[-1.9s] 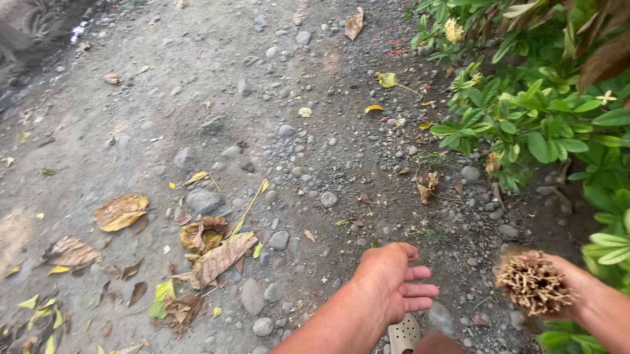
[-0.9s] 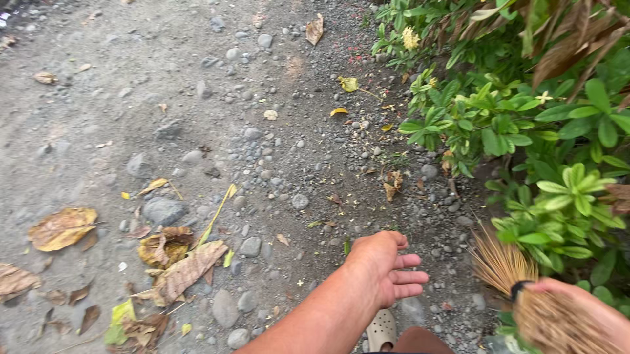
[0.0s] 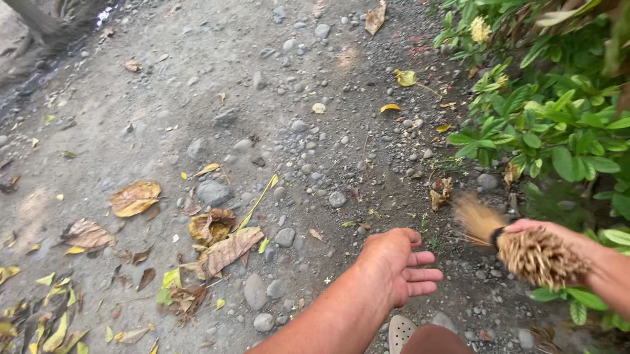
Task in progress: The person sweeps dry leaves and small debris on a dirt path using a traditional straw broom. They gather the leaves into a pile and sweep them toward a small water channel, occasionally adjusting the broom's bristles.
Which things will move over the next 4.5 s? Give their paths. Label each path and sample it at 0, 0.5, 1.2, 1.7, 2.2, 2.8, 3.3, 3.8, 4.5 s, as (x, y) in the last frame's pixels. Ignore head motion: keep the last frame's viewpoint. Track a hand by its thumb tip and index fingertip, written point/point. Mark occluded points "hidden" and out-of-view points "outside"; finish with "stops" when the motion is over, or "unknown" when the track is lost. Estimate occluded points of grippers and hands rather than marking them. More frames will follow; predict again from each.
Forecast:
straw broom: (522, 246) (620, 243) (536, 201) (560, 192) (544, 191) (516, 209) (528, 280) (460, 328) (429, 256)
left hand: (416, 234)/(419, 242) (456, 226)/(456, 234) (433, 214)/(435, 220) (447, 205)/(449, 210) (442, 219)/(445, 224) (418, 256)/(424, 260) (430, 344)/(438, 340) outside (381, 336)/(383, 334)
right hand: (503, 224)/(497, 242) (558, 244)/(551, 259) (510, 195)/(512, 207) (544, 194)/(536, 191) (544, 181)/(538, 201) (515, 199)/(504, 222) (542, 261)/(517, 288) (447, 304)/(433, 308) (416, 248)/(403, 257)

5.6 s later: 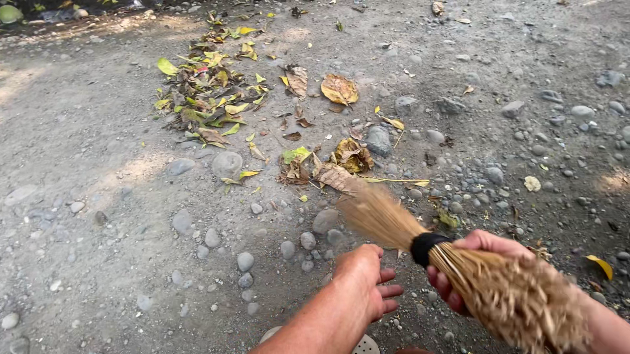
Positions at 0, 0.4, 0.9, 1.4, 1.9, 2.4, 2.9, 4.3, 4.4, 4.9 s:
straw broom: (458, 267) (438, 235) (325, 236) (322, 226) (278, 196) (208, 207) (188, 209) (368, 177) (370, 172) (310, 185)
left hand: (378, 250)/(380, 256) (385, 233)/(395, 242) (306, 236)/(321, 246) (272, 236)/(287, 249) (228, 233)/(249, 247) (205, 231)/(231, 242) (199, 230)/(222, 239) (301, 201)/(317, 215) (307, 201)/(322, 215) (262, 220)/(283, 229)
right hand: (458, 246)/(432, 267) (438, 198)/(416, 207) (319, 214)/(306, 235) (312, 204)/(304, 220) (268, 176)/(257, 195) (199, 188)/(190, 204) (169, 186)/(165, 203) (360, 160)/(345, 173) (369, 160)/(353, 170) (291, 161)/(282, 178)

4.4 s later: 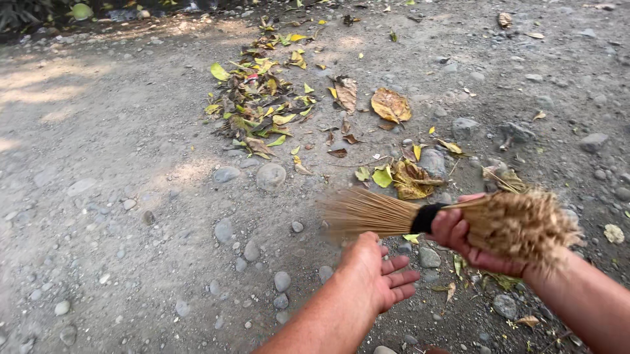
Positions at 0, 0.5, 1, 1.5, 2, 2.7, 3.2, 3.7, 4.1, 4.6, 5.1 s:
straw broom: (463, 219) (393, 229) (338, 196) (277, 171) (238, 153) (248, 112) (228, 110) (202, 85) (193, 81) (243, 84) (249, 77)
left hand: (374, 236)/(388, 252) (321, 249)/(340, 260) (259, 224)/(278, 235) (229, 209)/(251, 222) (234, 186)/(254, 198) (239, 146)/(257, 158) (203, 134)/(222, 149) (161, 129)/(182, 142) (184, 115)/(203, 130) (202, 104)/(220, 118) (199, 108)/(217, 122)
right hand: (462, 204)/(440, 212) (372, 197)/(359, 216) (323, 176)/(322, 185) (272, 154)/(258, 168) (232, 135)/(222, 147) (241, 99)/(233, 109) (224, 91)/(223, 94) (195, 76)/(191, 79) (189, 63)/(183, 71) (241, 68)/(238, 73) (248, 67)/(242, 67)

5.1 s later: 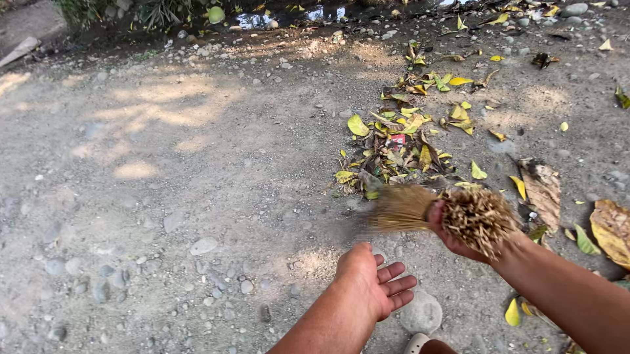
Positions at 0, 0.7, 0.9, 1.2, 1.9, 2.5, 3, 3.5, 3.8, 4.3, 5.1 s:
straw broom: (453, 216) (485, 220) (424, 215) (390, 177) (361, 158) (346, 144) (411, 148) (479, 132) (420, 104) (459, 110) (436, 98)
left hand: (366, 248)/(382, 261) (388, 234)/(401, 248) (362, 210)/(380, 223) (341, 199)/(357, 215) (326, 183)/(341, 200) (328, 171)/(344, 186) (353, 156)/(367, 174) (370, 143)/(384, 159) (375, 125)/(388, 142) (364, 110)/(371, 129) (362, 104)/(370, 124)
right hand: (451, 196)/(445, 197) (497, 203)/(490, 195) (401, 185)/(396, 187) (388, 160)/(382, 165) (361, 142)/(353, 148) (344, 127)/(335, 134) (412, 130)/(405, 138) (479, 127)/(478, 116) (412, 84)/(397, 99) (463, 92)/(448, 93) (438, 81)/(431, 90)

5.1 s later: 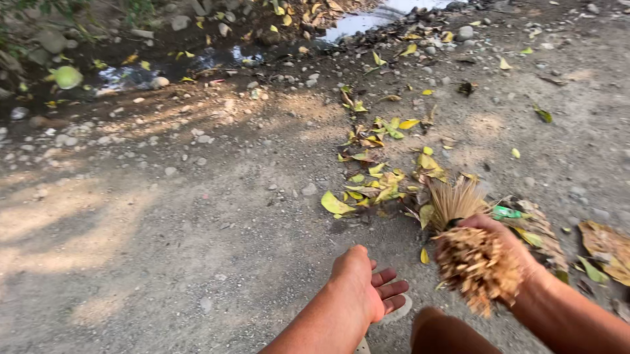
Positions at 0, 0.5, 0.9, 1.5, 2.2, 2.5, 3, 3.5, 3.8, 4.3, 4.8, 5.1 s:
straw broom: (470, 246) (429, 209) (480, 202) (443, 176) (454, 148) (385, 138) (346, 135) (414, 128) (400, 129) (436, 111) (416, 90) (453, 91)
left hand: (362, 250)/(375, 266) (368, 228)/(382, 245) (386, 210)/(400, 224) (376, 209)/(384, 224) (391, 170)/(399, 184) (345, 161)/(363, 160) (304, 176)/(314, 188) (331, 147)/(341, 163) (342, 139)/(354, 154) (358, 135)/(367, 151) (378, 117)/(385, 132) (377, 107)/(386, 123)
right hand: (463, 222)/(455, 230) (420, 188)/(410, 198) (466, 182)/(451, 195) (437, 157)/(431, 165) (453, 134)/(445, 139) (371, 122)/(362, 129) (338, 119)/(330, 127) (408, 111)/(398, 115) (398, 110)/(386, 118) (436, 100)/(426, 100) (415, 79)/(410, 82) (455, 74)/(440, 82)

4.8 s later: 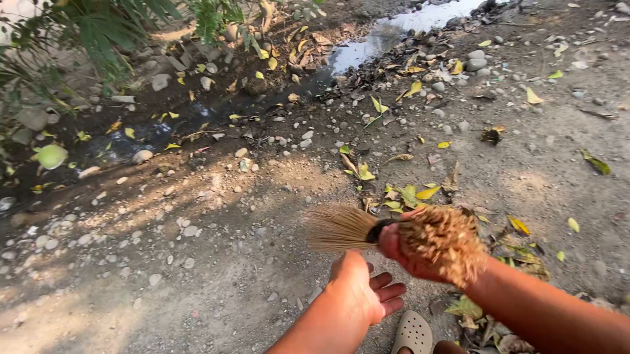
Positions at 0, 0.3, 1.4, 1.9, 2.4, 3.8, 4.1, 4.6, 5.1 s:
straw broom: (408, 236) (464, 226) (361, 189) (391, 169) (359, 147) (375, 118) (401, 121) (328, 97) (331, 98)
left hand: (361, 255)/(373, 267) (359, 238)/(375, 253) (309, 187)/(322, 206) (300, 178)/(313, 197) (308, 154)/(322, 174) (342, 137)/(357, 154) (327, 135)/(337, 153) (303, 116)/(317, 133) (292, 110)/(303, 127)
right hand: (407, 217)/(400, 225) (466, 200)/(446, 209) (358, 169)/(348, 179) (384, 158)/(375, 162) (359, 132)/(345, 141) (373, 106)/(367, 114) (406, 105)/(399, 109) (331, 84)/(328, 84) (330, 85)/(326, 92)

